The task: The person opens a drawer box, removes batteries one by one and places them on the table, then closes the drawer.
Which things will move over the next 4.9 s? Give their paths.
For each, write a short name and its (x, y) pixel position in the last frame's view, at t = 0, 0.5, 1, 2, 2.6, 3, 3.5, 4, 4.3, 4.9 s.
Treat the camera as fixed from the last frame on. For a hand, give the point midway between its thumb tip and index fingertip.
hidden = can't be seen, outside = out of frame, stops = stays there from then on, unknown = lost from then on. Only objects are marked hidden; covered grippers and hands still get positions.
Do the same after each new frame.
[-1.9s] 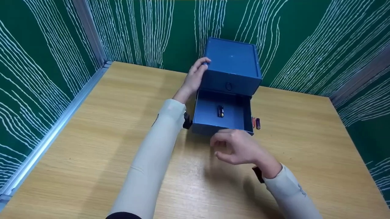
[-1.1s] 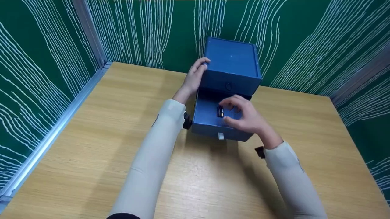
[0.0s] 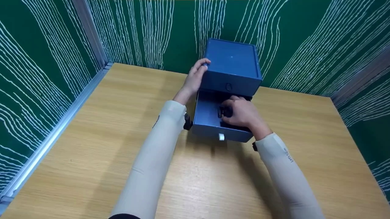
black and gold battery: (222, 113) (221, 112) (222, 112) (223, 111) (227, 109) (231, 107) (237, 106) (245, 105) (249, 106) (256, 108)
right hand: (229, 111) (229, 110) (229, 111) (230, 108) (233, 107) (237, 106) (244, 105) (252, 104) (255, 105) (263, 107)

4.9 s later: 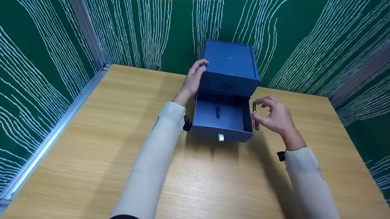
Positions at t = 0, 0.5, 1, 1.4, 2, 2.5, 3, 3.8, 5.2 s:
black and gold battery: (254, 108) (259, 112) (260, 114) (260, 116) (260, 119) (260, 121) stops
right hand: (261, 107) (266, 111) (266, 114) (267, 116) (267, 119) (267, 121) (267, 122) stops

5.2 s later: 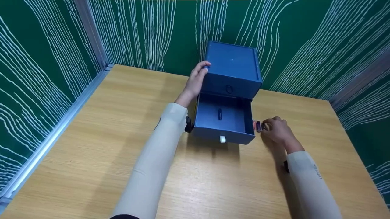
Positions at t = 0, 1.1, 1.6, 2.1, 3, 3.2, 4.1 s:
right hand: (271, 126) (271, 125) (271, 123) (272, 120) (271, 111) (271, 110) (269, 107)

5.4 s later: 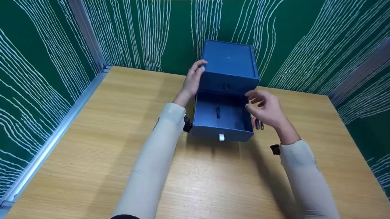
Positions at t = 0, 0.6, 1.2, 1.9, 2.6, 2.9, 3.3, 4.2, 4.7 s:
right hand: (254, 99) (244, 101) (234, 102) (226, 106) (225, 110) stops

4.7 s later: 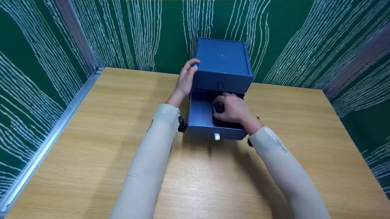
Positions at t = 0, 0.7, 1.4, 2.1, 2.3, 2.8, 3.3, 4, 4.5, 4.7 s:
blue battery: (214, 108) (215, 107) (230, 100) (239, 100) (242, 101) (249, 103) (255, 106) (259, 109) (262, 112) (263, 112)
right hand: (222, 108) (223, 107) (237, 101) (247, 100) (249, 101) (256, 103) (262, 106) (266, 110) (269, 113) (270, 113)

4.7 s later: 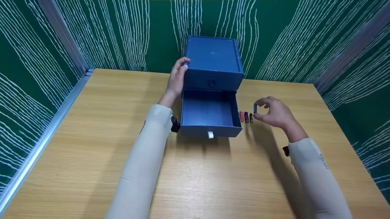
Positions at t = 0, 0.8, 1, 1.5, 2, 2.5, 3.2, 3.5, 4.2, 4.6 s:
blue battery: (255, 108) (257, 110) (256, 112) (255, 114) (255, 115) (255, 118) stops
right hand: (262, 109) (263, 111) (263, 112) (261, 114) (261, 115) (262, 117) (262, 117) (261, 117) (261, 116) (260, 110)

